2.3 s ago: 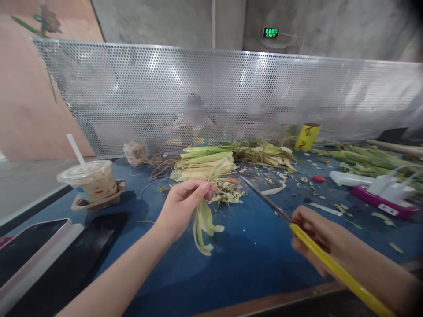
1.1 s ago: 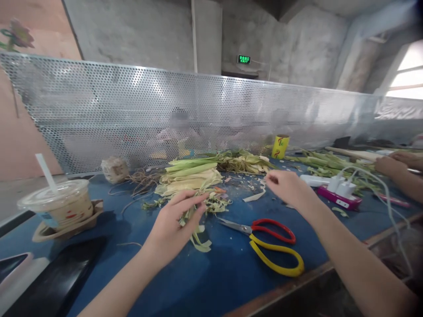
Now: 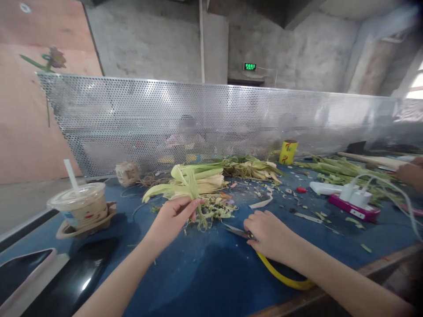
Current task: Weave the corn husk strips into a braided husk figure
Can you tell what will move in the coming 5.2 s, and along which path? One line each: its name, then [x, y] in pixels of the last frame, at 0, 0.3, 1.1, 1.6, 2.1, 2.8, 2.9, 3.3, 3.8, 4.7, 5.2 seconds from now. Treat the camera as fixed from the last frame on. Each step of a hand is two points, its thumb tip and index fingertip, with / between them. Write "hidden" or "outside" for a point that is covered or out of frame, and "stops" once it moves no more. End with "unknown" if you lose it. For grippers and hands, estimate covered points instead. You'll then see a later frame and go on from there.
corn husk strips tied into a woven figure: [190, 192] [187, 190] [196, 197] [198, 195] [202, 198] [206, 203] [206, 201] [209, 199] [206, 204] [197, 217] [198, 217]
scissors with red and yellow handles: [260, 247] [268, 243] [269, 220] stops
left hand: [200, 201]/[193, 221] [198, 199]/[193, 219] [204, 212]/[201, 233] [199, 202]/[196, 220] [196, 198]/[197, 206] [204, 206]/[205, 215] [201, 205]/[203, 212] [202, 211]/[206, 206] [208, 204]/[206, 209] [188, 189]/[188, 189] [189, 191]/[184, 184]
right hand: [251, 241]/[250, 238] [262, 233]/[258, 233] [202, 204]/[204, 216] [211, 204]/[205, 204] [209, 215]/[196, 224] [210, 215]/[219, 174] [210, 213]/[214, 181] [212, 200]/[215, 203] [212, 202]/[213, 203] [202, 223]/[205, 226] [200, 226]/[205, 225]

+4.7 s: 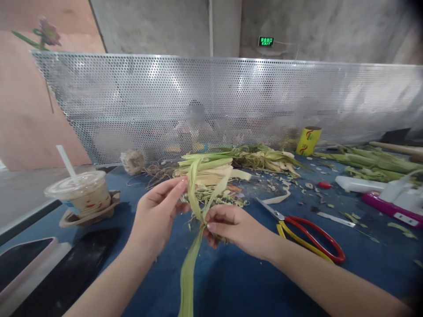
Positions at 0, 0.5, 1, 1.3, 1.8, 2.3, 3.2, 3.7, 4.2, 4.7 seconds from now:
corn husk strips tied into a woven figure: [200, 218] [201, 217] [202, 211] [209, 204] [211, 204] [214, 213] [221, 207] [220, 215] stops
left hand: [189, 183]/[189, 182] [190, 185]/[185, 176] [191, 196]/[190, 195] [203, 201]/[213, 205] [200, 201]/[208, 207] [211, 215]/[219, 218] [220, 220]/[224, 220] [220, 206]/[229, 225] [225, 224]/[226, 223] [222, 212]/[222, 230]
right hand: [205, 226]/[209, 227] [204, 227]/[209, 225] [209, 219]/[212, 219] [219, 201]/[221, 203] [212, 214]/[211, 212] [207, 226]/[212, 240] [224, 195]/[225, 201] [216, 210]/[217, 207] [221, 197]/[229, 210] [221, 200]/[231, 211]

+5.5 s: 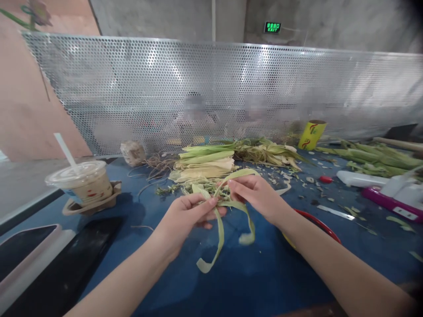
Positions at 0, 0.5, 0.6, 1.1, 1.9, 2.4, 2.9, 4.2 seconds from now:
left hand: [220, 200]/[218, 209] [221, 198]/[221, 205] [214, 193]/[214, 200] [210, 191]/[211, 198] [214, 195]/[214, 198] [223, 204]/[221, 203] [219, 204]/[216, 200] [222, 206]/[215, 208]
right hand: [225, 185]/[219, 191] [226, 185]/[228, 190] [229, 188]/[222, 182] [220, 207]/[211, 194] [224, 203]/[221, 212] [222, 195]/[225, 196] [231, 203]/[219, 187] [222, 196]/[230, 202]

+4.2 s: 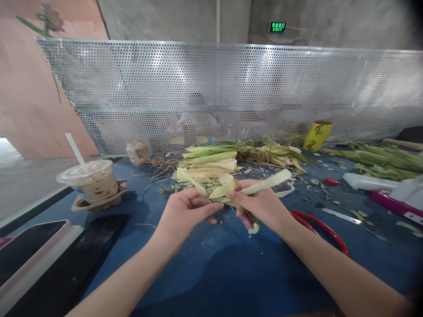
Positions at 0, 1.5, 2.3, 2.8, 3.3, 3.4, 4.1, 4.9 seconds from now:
corn husk strips tied into a woven figure: [223, 194] [213, 197] [221, 215] [220, 214] [220, 216] [219, 210] [215, 202] [213, 204]
left hand: [224, 205]/[217, 207] [216, 201]/[212, 201] [227, 224]/[227, 218] [221, 215]/[220, 212] [223, 231]/[226, 222] [218, 221]/[218, 213] [208, 200]/[204, 194] [217, 208]/[211, 207]
right hand: [225, 195]/[232, 202] [228, 200]/[221, 186] [228, 189]/[221, 187] [237, 198]/[221, 192] [243, 192]/[225, 187] [242, 195]/[227, 193] [250, 159]/[244, 155] [223, 205]/[213, 210]

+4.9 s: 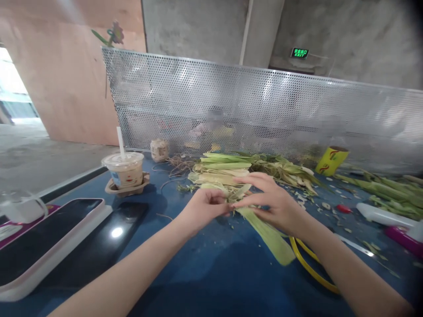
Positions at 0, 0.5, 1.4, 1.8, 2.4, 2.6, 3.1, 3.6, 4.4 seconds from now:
corn husk strips tied into a woven figure: [237, 204] [240, 205] [236, 206] [240, 214] [241, 216] [241, 213] [248, 223] [253, 222] [240, 213]
left hand: [239, 208]/[234, 207] [241, 214]/[238, 217] [238, 209]/[239, 216] [244, 221]/[243, 227] [247, 224]/[247, 230] [251, 226]/[247, 234] [252, 221]/[236, 243] [251, 220]/[243, 244] [240, 207]/[239, 229]
right hand: [246, 207]/[236, 209] [238, 198]/[243, 201] [242, 204]/[248, 214] [244, 217]/[246, 218] [241, 215]/[247, 218] [242, 214]/[248, 215] [244, 202]/[241, 211] [270, 196]/[266, 186] [251, 218]/[240, 216]

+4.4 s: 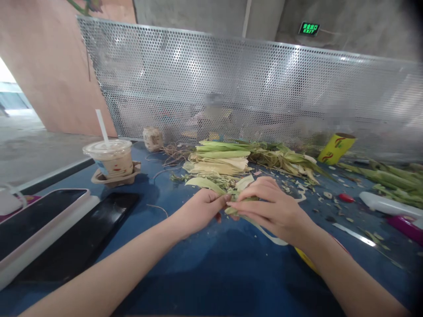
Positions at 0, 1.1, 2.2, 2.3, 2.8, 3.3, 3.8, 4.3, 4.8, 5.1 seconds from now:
corn husk strips tied into a woven figure: [233, 204] [234, 197] [232, 192] [231, 191] [231, 185] [230, 188] [233, 184] [219, 175] [210, 173] [226, 188]
left hand: [234, 198]/[232, 221] [233, 195]/[223, 219] [233, 191]/[221, 212] [232, 190]/[221, 211] [231, 187]/[216, 208] [225, 180]/[216, 197] [224, 180]/[226, 191] [208, 168]/[210, 173] [203, 167]/[213, 166] [223, 178]/[231, 185]
right hand: [244, 210]/[233, 209] [243, 207]/[244, 213] [238, 202]/[241, 212] [238, 204]/[241, 214] [238, 200]/[235, 204] [237, 203]/[257, 190] [230, 198]/[236, 211] [228, 218]/[241, 239] [227, 248]/[237, 268] [237, 193]/[233, 206]

